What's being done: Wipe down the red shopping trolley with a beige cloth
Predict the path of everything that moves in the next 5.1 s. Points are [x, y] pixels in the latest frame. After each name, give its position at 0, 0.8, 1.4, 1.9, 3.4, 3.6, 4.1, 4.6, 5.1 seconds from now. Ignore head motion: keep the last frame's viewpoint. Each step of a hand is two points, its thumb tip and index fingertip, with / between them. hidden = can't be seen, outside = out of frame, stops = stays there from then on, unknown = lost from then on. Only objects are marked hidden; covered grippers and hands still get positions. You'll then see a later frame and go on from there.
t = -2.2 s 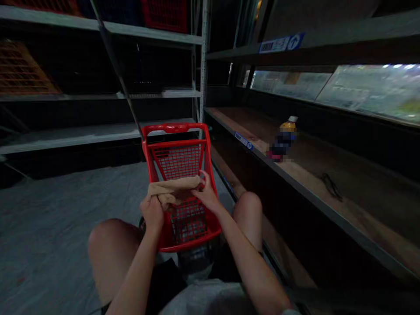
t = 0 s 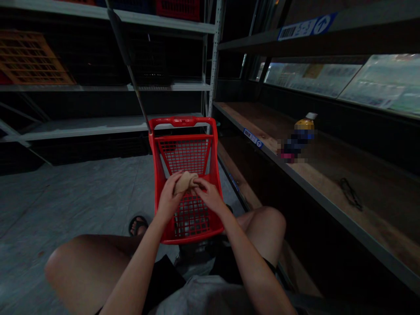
beige cloth: [186, 181] [163, 170] [162, 184] [165, 223] [180, 203] [192, 189] [183, 194] [181, 194] [174, 203]
red shopping trolley: [186, 175] [187, 172] [185, 169] [182, 165] [147, 163] [142, 161] [144, 160] [142, 163] [146, 164]
left hand: [184, 189]/[185, 176] [161, 180]/[170, 174] [159, 190]/[168, 189] [160, 236]/[173, 225] [166, 210]/[168, 217] [168, 209]/[169, 215] [171, 219]/[164, 215] [166, 216]/[162, 217] [165, 216]/[160, 217]
right hand: [195, 188]/[190, 183] [161, 238]/[156, 227] [168, 242]/[159, 227] [174, 235]/[179, 232] [188, 207]/[181, 199] [196, 199]/[188, 193] [189, 205]/[180, 197] [185, 206]/[179, 205] [181, 207]/[174, 206]

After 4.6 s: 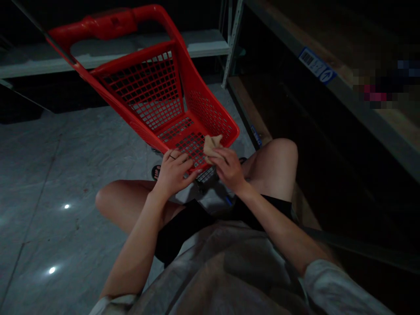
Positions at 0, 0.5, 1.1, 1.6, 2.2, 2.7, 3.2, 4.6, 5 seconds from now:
beige cloth: [211, 146] [204, 156] [196, 164] [218, 131] [221, 133] [212, 140] [209, 122] [228, 94] [189, 127]
red shopping trolley: [161, 101] [166, 103] [169, 96] [167, 93] [166, 94] [173, 91] [170, 94] [206, 95] [212, 94]
left hand: [199, 170]/[193, 170] [197, 170]/[190, 171] [193, 169]/[189, 173] [190, 163]/[182, 166] [209, 156]/[202, 155] [188, 156]/[178, 158] [207, 156]/[196, 158] [190, 150]/[185, 154] [183, 141]/[181, 136]
right hand: [218, 160]/[209, 158] [214, 161]/[205, 159] [202, 176]/[189, 167] [225, 139]/[217, 139] [233, 135]/[223, 133] [221, 142]/[211, 139] [216, 123]/[208, 124] [235, 97]/[227, 98] [198, 132]/[192, 132]

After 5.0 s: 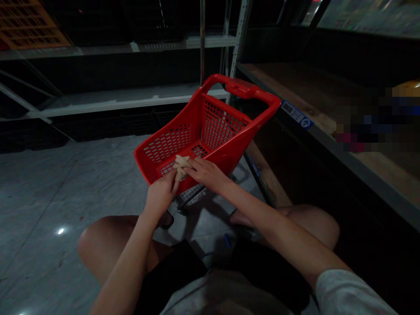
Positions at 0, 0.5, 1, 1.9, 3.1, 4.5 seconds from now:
beige cloth: [182, 166] [228, 144] [241, 143] [251, 137] [253, 149] [261, 151]
red shopping trolley: [203, 138] [209, 142] [210, 145] [210, 140] [212, 141] [214, 142]
left hand: [175, 179]/[175, 173] [180, 177]/[178, 178] [176, 181]/[174, 181] [196, 163]/[194, 158] [227, 159]/[222, 150] [219, 167]/[222, 153]
right hand: [189, 172]/[184, 170] [235, 150]/[228, 145] [248, 146]/[243, 144] [254, 149]/[248, 142] [250, 161]/[253, 151] [251, 156]/[256, 150]

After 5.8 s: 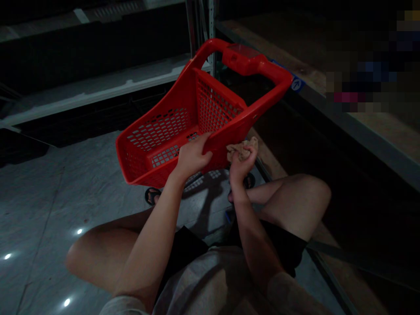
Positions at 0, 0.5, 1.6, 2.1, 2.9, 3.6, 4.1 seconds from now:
beige cloth: [241, 149] [219, 173] [216, 144] [226, 146] [240, 139] [198, 154] [186, 179]
red shopping trolley: [196, 123] [199, 120] [197, 120] [210, 118] [225, 111] [217, 114] [212, 118]
left hand: [207, 152]/[210, 134] [207, 154]/[211, 135] [169, 166]/[173, 166] [190, 163]/[194, 160] [207, 160]/[212, 154] [175, 168]/[175, 178] [172, 169]/[183, 170]
right hand: [237, 154]/[242, 149] [222, 168]/[226, 166] [208, 156]/[205, 154] [219, 150]/[219, 148] [233, 144]/[233, 142] [194, 162]/[194, 160] [185, 184]/[185, 185]

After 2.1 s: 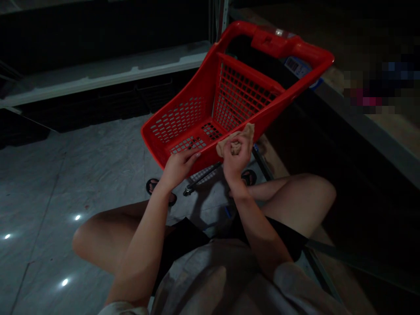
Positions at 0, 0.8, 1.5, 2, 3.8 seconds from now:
beige cloth: [236, 140] [252, 134] [209, 145] [193, 170] [188, 173]
red shopping trolley: [223, 109] [240, 103] [231, 106] [227, 109] [222, 110]
left hand: [199, 154]/[202, 151] [216, 152]/[221, 147] [184, 159]/[183, 169] [181, 159]/[191, 161] [196, 173]/[194, 166]
right hand: [229, 143]/[230, 142] [244, 138]/[245, 136] [204, 153]/[205, 151] [192, 175]/[192, 176] [188, 160]/[176, 159]

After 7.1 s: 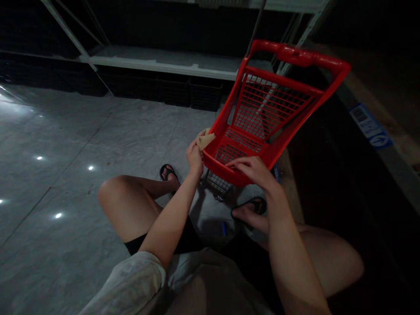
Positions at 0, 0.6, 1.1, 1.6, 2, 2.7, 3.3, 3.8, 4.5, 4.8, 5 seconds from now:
beige cloth: [205, 139] [228, 141] [223, 169] [226, 131] [222, 151] [205, 168] [183, 144] [182, 139] [188, 158] [212, 201] [202, 178]
red shopping trolley: [262, 118] [271, 123] [269, 127] [265, 131] [246, 133] [225, 136] [224, 133] [214, 125] [211, 126] [216, 128] [209, 127]
left hand: [199, 147]/[206, 143] [221, 145]/[228, 134] [223, 178]/[227, 168] [224, 146]/[231, 141] [216, 154]/[219, 144] [207, 178]/[205, 168] [188, 154]/[190, 150] [188, 155]/[188, 149] [192, 171]/[192, 165] [214, 205]/[211, 192] [204, 185]/[201, 177]
right hand: [232, 165]/[223, 167] [225, 167]/[223, 169] [232, 156]/[231, 150] [234, 183]/[235, 164] [234, 202]/[230, 185] [224, 200]/[221, 184] [215, 194]/[213, 180] [210, 188]/[208, 174] [208, 181]/[205, 173] [201, 167]/[204, 153] [201, 172]/[206, 150]

